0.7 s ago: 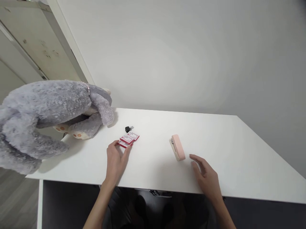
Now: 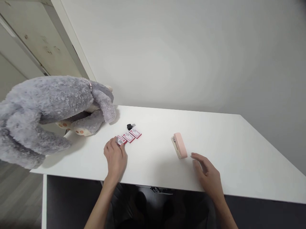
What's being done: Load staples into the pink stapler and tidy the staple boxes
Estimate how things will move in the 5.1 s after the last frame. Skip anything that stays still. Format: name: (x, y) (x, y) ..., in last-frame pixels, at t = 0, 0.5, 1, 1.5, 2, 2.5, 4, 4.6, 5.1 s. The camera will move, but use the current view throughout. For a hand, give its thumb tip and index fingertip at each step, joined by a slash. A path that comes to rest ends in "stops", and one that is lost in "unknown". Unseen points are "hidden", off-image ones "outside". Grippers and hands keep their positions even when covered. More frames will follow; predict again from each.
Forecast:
pink stapler: (180, 145) (180, 145) (180, 146) (165, 156) (165, 160) (166, 162) stops
left hand: (122, 145)/(118, 137) (130, 145)/(125, 136) (142, 155)/(144, 154) (153, 158)/(153, 151) (159, 162)/(158, 159) (161, 163)/(158, 163) (163, 168)/(161, 166) (160, 168)/(166, 167) (160, 168)/(164, 169)
right hand: (196, 162)/(192, 157) (197, 162)/(192, 158) (181, 155)/(185, 147) (172, 164)/(168, 152) (161, 164)/(163, 156) (162, 164)/(165, 158) (167, 164)/(166, 157) (167, 166)/(165, 157) (166, 167)/(164, 158)

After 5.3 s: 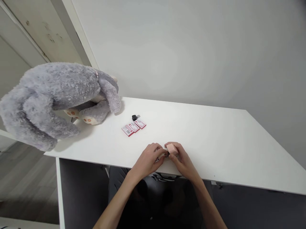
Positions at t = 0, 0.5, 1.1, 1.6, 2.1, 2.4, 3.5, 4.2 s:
pink stapler: (169, 151) (169, 151) (169, 152) (168, 152) (166, 148) (165, 144) (150, 117) (150, 117)
left hand: (163, 157)/(167, 156) (164, 157)/(166, 156) (157, 151)/(160, 146) (158, 149)/(163, 143) (151, 146)/(155, 136) (151, 146)/(155, 136) (151, 145)/(151, 140) (153, 143)/(149, 136)
right hand: (170, 154)/(167, 146) (169, 154)/(168, 146) (169, 153)/(168, 146) (169, 154)/(168, 146) (169, 151)/(167, 143) (171, 149)/(169, 137) (158, 131)/(158, 124) (154, 141)/(154, 136)

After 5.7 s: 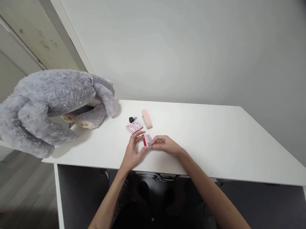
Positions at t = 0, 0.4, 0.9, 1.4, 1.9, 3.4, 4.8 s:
red and white staple box: (147, 141) (145, 144) (141, 139) (140, 138) (143, 140) (145, 140) (134, 136)
left hand: (148, 145)/(143, 133) (145, 144)/(141, 138) (138, 138)/(135, 136) (138, 137)/(134, 134) (141, 137)/(141, 136) (143, 138)/(141, 135) (134, 136)/(133, 134)
right hand: (152, 148)/(151, 146) (152, 149)/(151, 147) (153, 143)/(153, 141) (156, 135)/(156, 134) (156, 136)/(156, 134) (153, 136)/(151, 133) (150, 141)/(146, 130)

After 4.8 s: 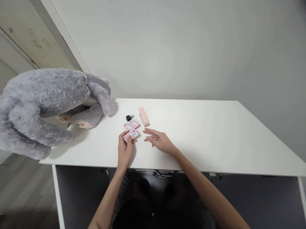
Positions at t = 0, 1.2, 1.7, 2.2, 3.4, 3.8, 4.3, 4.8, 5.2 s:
red and white staple box: (131, 135) (123, 130) stops
left hand: (131, 135)/(130, 132) (129, 137)/(125, 136) (138, 141)/(136, 144) stops
right hand: (147, 139)/(143, 129) (147, 138)/(144, 133) (146, 138)/(144, 138) (146, 138)/(144, 138) (146, 139)/(144, 138) (146, 139)/(144, 138) (145, 139)/(145, 139) (149, 134)/(149, 132) (143, 129)/(149, 117)

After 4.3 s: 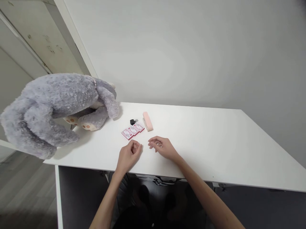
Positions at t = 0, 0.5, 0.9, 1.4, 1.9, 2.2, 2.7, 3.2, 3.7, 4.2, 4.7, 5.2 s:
pink stapler: (148, 122) (148, 122) (148, 122) (155, 127) (159, 149) (164, 151) (165, 151) (168, 152) (174, 154) (177, 155) (177, 150) (181, 146)
red and white staple box: (127, 134) (127, 134) (127, 134) (127, 134) (127, 134) (127, 134) (127, 134) (127, 134) (127, 134) (127, 134) (127, 133) (146, 145)
left hand: (142, 146)/(139, 148) (141, 146)/(139, 148) (141, 146)/(139, 148) (140, 146)/(138, 148) (152, 151)/(151, 146) (159, 153)/(158, 152) (162, 155)/(157, 156) (168, 156)/(165, 154) (167, 157)/(166, 154) (158, 148)/(158, 145) (132, 138)/(123, 128) (143, 147)/(142, 139)
right hand: (150, 143)/(149, 143) (153, 138)/(153, 137) (147, 133)/(154, 122) (159, 130)/(159, 128) (167, 153)/(163, 147) (164, 155)/(164, 148) (167, 153)/(166, 150) (171, 150)/(169, 145) (187, 153)/(190, 142) (190, 158)/(190, 152) (190, 154)/(189, 149) (205, 154)/(205, 151)

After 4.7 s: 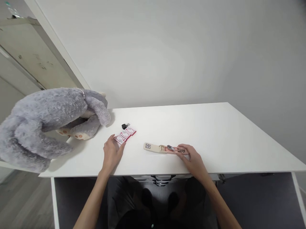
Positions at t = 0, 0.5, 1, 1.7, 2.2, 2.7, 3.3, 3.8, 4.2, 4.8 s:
red and white staple box: (120, 139) (137, 148) (154, 153) (147, 150) (150, 151) (150, 154) (147, 150) (151, 153) (150, 151) (126, 144)
left hand: (124, 143)/(115, 135) (132, 150)/(132, 143) (156, 162)/(149, 146) (143, 148)/(142, 147) (146, 153)/(144, 150) (146, 158)/(145, 156) (144, 152)/(139, 147) (147, 154)/(144, 149) (146, 152)/(141, 147) (124, 144)/(120, 141)
right hand: (179, 152)/(179, 147) (190, 150)/(191, 146) (158, 154)/(156, 151) (159, 153)/(156, 152) (159, 153)/(159, 156) (159, 153)/(158, 155) (161, 155)/(160, 156) (160, 157)/(159, 160) (160, 158)/(159, 160) (158, 159)/(157, 162)

